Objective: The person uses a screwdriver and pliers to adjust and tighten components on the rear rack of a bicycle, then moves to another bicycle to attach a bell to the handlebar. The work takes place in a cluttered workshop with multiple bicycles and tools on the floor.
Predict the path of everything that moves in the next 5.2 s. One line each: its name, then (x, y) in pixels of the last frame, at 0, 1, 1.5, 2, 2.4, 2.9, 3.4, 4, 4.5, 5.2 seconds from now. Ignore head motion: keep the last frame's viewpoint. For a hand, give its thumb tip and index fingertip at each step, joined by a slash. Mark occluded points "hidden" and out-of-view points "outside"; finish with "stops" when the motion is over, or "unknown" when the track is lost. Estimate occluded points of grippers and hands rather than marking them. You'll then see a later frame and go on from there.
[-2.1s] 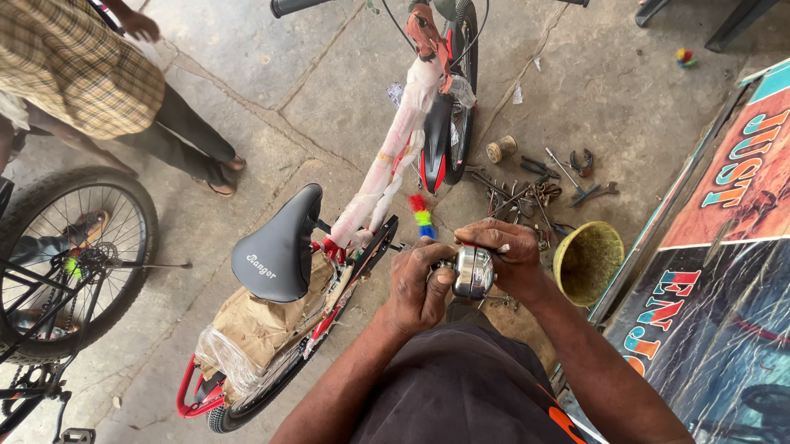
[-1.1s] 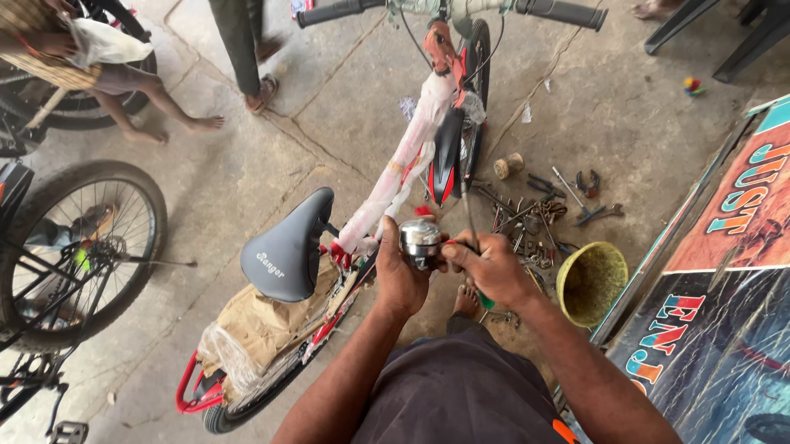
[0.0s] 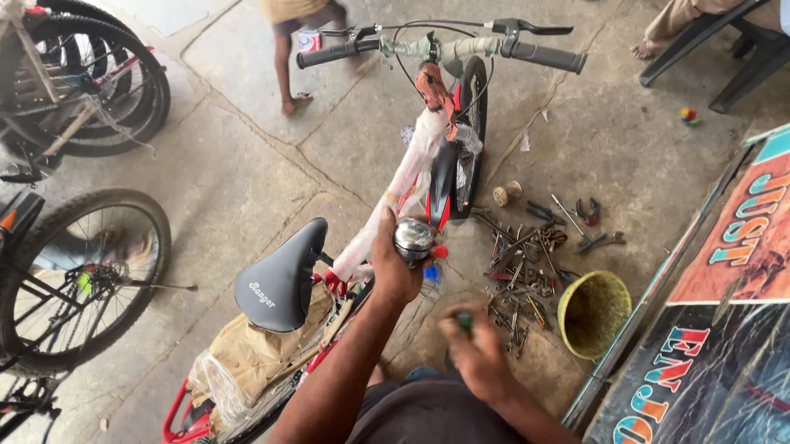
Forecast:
chrome bicycle bell: (413, 239) (519, 221) (496, 196) (407, 146) (390, 116) outside outside outside outside outside
green-handled screwdriver: (463, 321) (568, 233) (553, 218) (468, 170) (432, 135) outside outside outside outside outside
red bicycle with wrapped frame: (390, 205) (390, 205) (390, 205) (390, 205) (390, 205) (392, 187) (403, 192) (393, 181) (420, 153) (426, 143)
left hand: (383, 207)/(422, 214) (491, 181)/(511, 194) (461, 186)/(497, 203) (376, 138)/(410, 153) (368, 108)/(398, 125) (489, 49)/(491, 27) (469, 65)/(462, 61) (453, 65)/(453, 59) (483, 52)/(480, 45) (467, 45)/(472, 35)
right hand: (453, 321)/(455, 318) (522, 232)/(524, 227) (518, 218)/(521, 200) (432, 170)/(437, 151) (410, 133)/(413, 124) outside outside/(534, 2) outside outside outside

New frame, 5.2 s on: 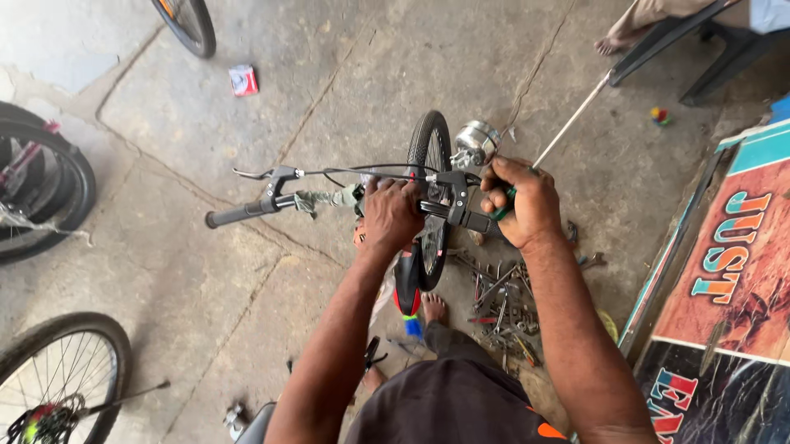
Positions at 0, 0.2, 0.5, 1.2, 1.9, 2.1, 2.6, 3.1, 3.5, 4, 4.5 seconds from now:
chrome bicycle bell: (475, 142) (443, 210) (374, 279) (315, 335) (273, 329) (260, 341) (261, 347) (309, 377) (420, 352) (580, 266) (555, 186)
green-handled screwdriver: (546, 150) (518, 215) (424, 226) (360, 343) (396, 336) (379, 358) (382, 386) (441, 418) (510, 427) (665, 351) (636, 259)
red bicycle with wrapped frame: (383, 296) (359, 314) stops
left hand: (413, 202)/(417, 189) (397, 229)/(402, 199) (358, 266)/(385, 253) (288, 308)/(316, 308) (242, 331)/(268, 300) (255, 354)/(256, 307) (252, 359)/(250, 312) (333, 388)/(303, 341) (441, 372)/(425, 323) (621, 285)/(559, 223) (581, 191)/(546, 153)
right hand: (502, 160)/(494, 168) (473, 219)/(474, 228) (399, 257)/(401, 246) (329, 340)/(334, 334) (394, 364)/(386, 328) (407, 386)/(395, 349) (418, 415)/(403, 379) outside/(464, 416) outside/(538, 434) (697, 396)/(680, 371) (663, 280)/(644, 266)

